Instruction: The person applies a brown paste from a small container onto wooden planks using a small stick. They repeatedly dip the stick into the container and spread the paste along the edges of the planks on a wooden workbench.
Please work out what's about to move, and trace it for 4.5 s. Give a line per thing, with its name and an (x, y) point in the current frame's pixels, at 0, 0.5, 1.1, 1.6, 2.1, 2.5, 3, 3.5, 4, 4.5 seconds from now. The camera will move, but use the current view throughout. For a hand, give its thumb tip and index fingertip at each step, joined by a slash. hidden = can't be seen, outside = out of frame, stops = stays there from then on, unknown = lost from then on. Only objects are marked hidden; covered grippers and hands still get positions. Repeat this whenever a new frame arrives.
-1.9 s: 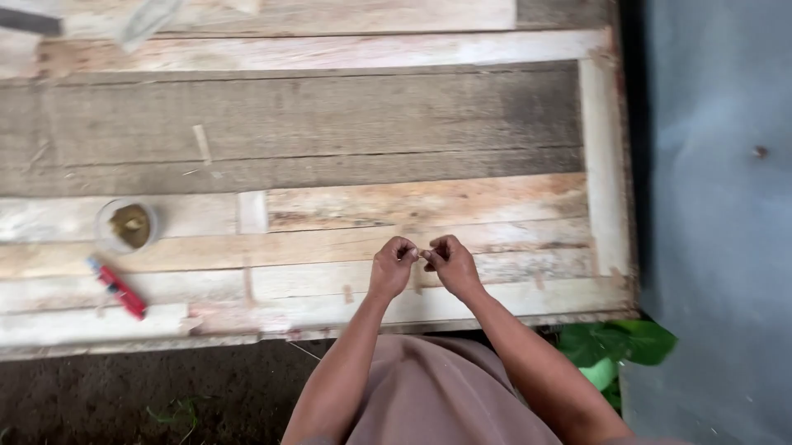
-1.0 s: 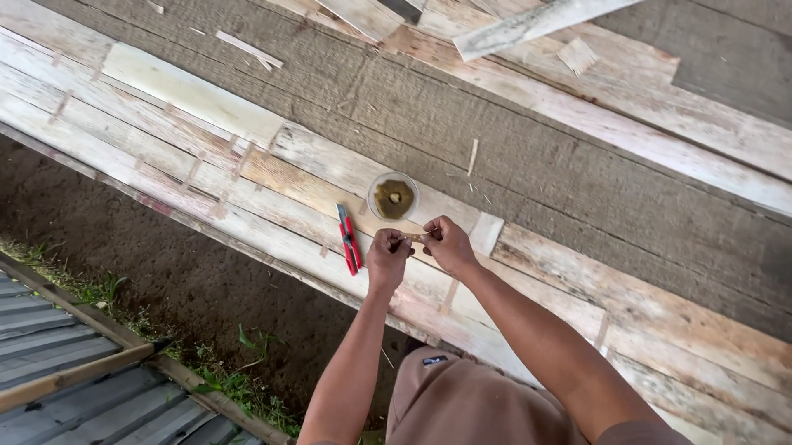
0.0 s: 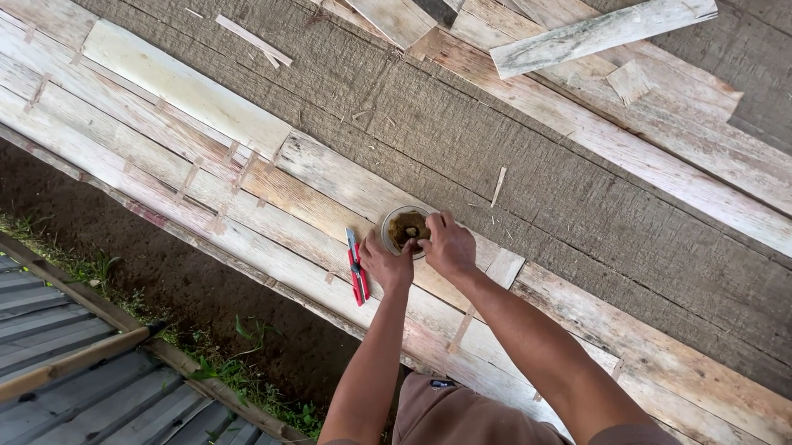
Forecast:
small brown tape strip: (418, 244) (419, 245) (422, 245) (421, 247) (420, 244) (425, 239) (424, 242) (425, 242) (425, 246) (460, 272)
left hand: (416, 243)/(373, 233) (418, 244)/(379, 230) (411, 243)/(385, 238) (416, 245)/(385, 241) (415, 245)/(385, 241) (397, 243)/(388, 236) (416, 245)/(403, 235) (417, 249)/(410, 247) (420, 253)/(412, 256) (442, 277)/(441, 276)
right hand: (422, 239)/(429, 228) (426, 237)/(442, 223) (429, 244)/(436, 243) (424, 244)/(433, 247) (429, 247)/(434, 250) (438, 244)/(442, 241) (430, 242)/(437, 238) (431, 243)/(439, 238) (428, 239)/(438, 229) (473, 269)/(473, 263)

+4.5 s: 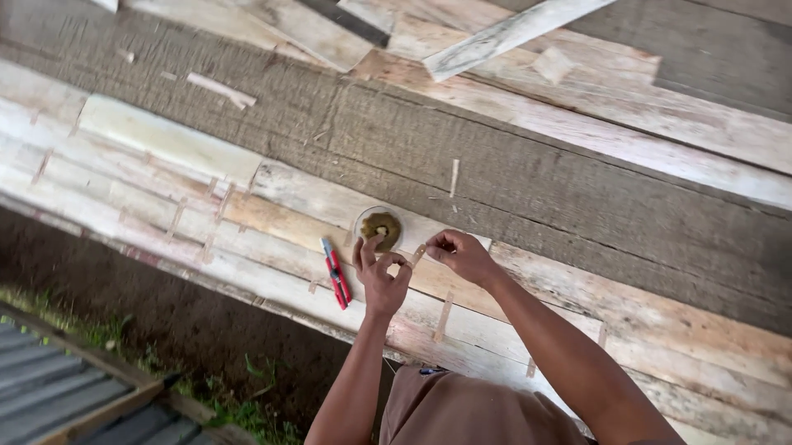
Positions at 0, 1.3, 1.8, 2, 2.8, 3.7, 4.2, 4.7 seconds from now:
small brown tape strip: (417, 256) (754, 402) outside (790, 392) (739, 375) (745, 390) (755, 382) (755, 379)
left hand: (403, 264)/(401, 264) (737, 385)/(742, 359) (772, 383)/(791, 340) (771, 388)/(785, 340) (714, 365)/(735, 343) (736, 388)/(748, 378) (733, 385)/(744, 376) (748, 370)/(758, 333)
right hand: (427, 251)/(429, 247) (753, 418)/(752, 420) outside (790, 404)/(790, 408) (742, 388)/(741, 390) (749, 391)/(739, 394) (760, 388)/(766, 396) (763, 380)/(764, 388)

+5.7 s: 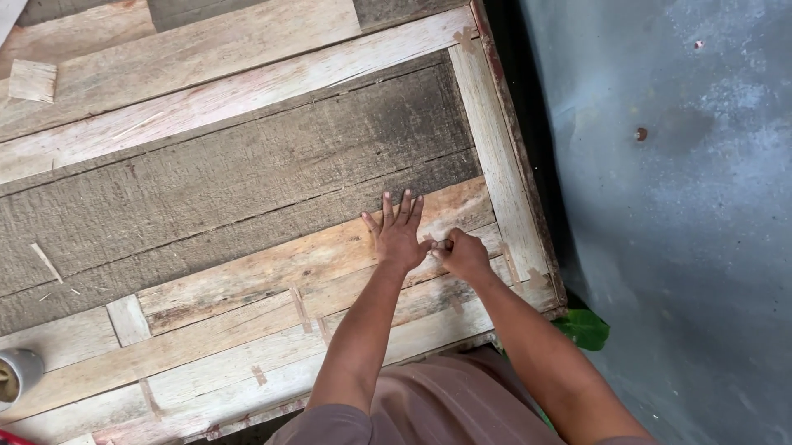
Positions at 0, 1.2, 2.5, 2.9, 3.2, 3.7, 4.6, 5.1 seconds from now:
left hand: (432, 242)/(420, 199) (423, 235)/(418, 196) (387, 298)/(358, 262) (375, 298)/(353, 264) (278, 359)/(252, 331) (164, 414)/(138, 380) outside outside
right hand: (434, 249)/(445, 248) (426, 236)/(447, 245) (400, 267)/(411, 232) (398, 257)/(412, 225) (326, 305)/(331, 265) (157, 341)/(136, 300) (160, 332)/(149, 296) (70, 387)/(65, 355)

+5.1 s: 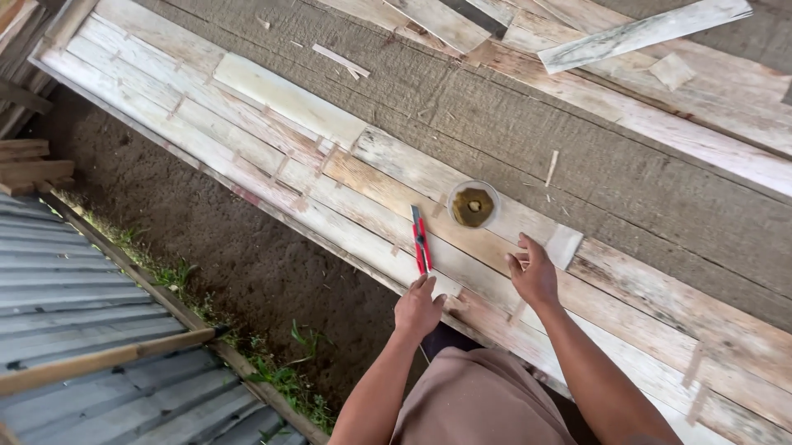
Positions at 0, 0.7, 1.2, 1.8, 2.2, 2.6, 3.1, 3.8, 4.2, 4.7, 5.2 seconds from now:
clear plastic cup with brown contents: (474, 205) (474, 205) (474, 205) (474, 205) (474, 205) (474, 205) (474, 205) (474, 205) (464, 197) (344, 156) (222, 132)
red utility knife: (421, 241) (415, 232) (412, 217) (375, 196) (381, 188) (448, 164) (554, 164) (512, 155) (498, 199) (371, 160) (251, 135)
left hand: (445, 299)/(434, 280) (403, 254)/(401, 237) (403, 222)/(404, 219) (380, 192)/(377, 199) (381, 183)/(382, 188) (378, 159)/(380, 166) (401, 156)/(402, 162) (384, 161)/(387, 168) (379, 174)/(382, 179) (300, 148)/(311, 153) (186, 128)/(202, 135)
right hand: (508, 257)/(522, 236) (411, 253)/(425, 243) (406, 238)/(412, 236) (365, 209)/(382, 207) (367, 196)/(385, 199) (433, 159)/(439, 167) (542, 170)/(556, 176) (501, 158)/(510, 161) (480, 201)/(489, 204) (359, 162)/(366, 165) (243, 140)/(250, 142)

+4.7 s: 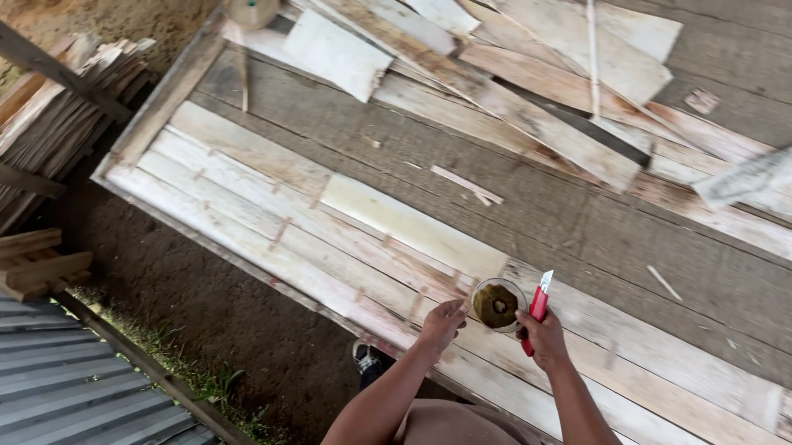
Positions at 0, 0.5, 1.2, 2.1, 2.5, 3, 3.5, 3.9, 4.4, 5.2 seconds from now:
clear plastic cup with brown contents: (497, 304) (358, 282) (281, 240) (263, 172) (254, 164) stops
red utility knife: (537, 311) (396, 285) (317, 237) (279, 174) (257, 164) (225, 141) (222, 147) stops
roll of brown paper tape: (252, 10) (252, 10) (252, 10) (252, 10) (252, 10) (252, 10) (252, 10) outside (235, 1) (217, 26)
left hand: (465, 307)/(462, 303) (326, 287)/(331, 285) (242, 246)/(249, 244) (226, 169)/(236, 170) (215, 151)/(228, 155) (216, 116)/(224, 122) (221, 105)/(226, 112) (217, 88)/(225, 97) (199, 97)/(199, 102) (170, 102)/(172, 106)
right hand: (518, 311)/(526, 314) (377, 286)/(385, 289) (297, 242)/(309, 240) (262, 170)/(271, 174) (239, 153)/(261, 164) (215, 146)/(226, 139) (229, 103)/(239, 92) (227, 90)/(232, 94) (179, 116)/(186, 121) (132, 141)/(138, 145)

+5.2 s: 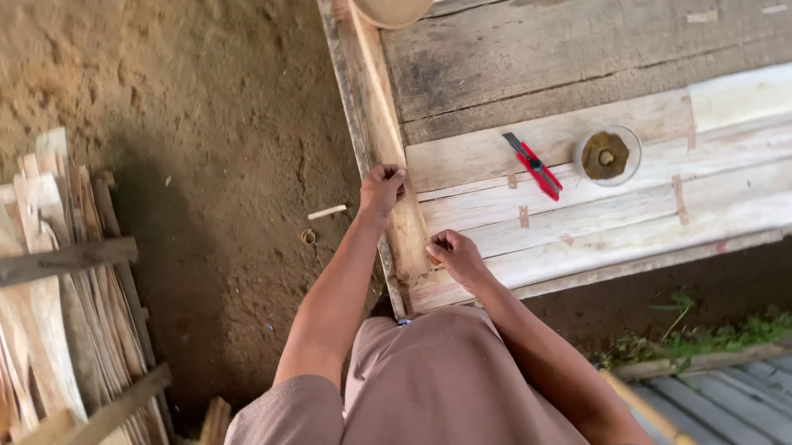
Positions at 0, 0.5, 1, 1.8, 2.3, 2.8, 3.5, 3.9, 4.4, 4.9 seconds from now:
roll of brown paper tape: (391, 7) outside outside outside outside outside outside stops
left hand: (402, 171)/(400, 174) (389, 162)/(394, 147) (400, 154)/(406, 149) (400, 158)/(404, 150) (399, 156)/(403, 133) (398, 153)/(404, 146) (394, 135)/(395, 135) (398, 149)/(396, 144) (397, 154)/(399, 151) (398, 152)/(400, 152)

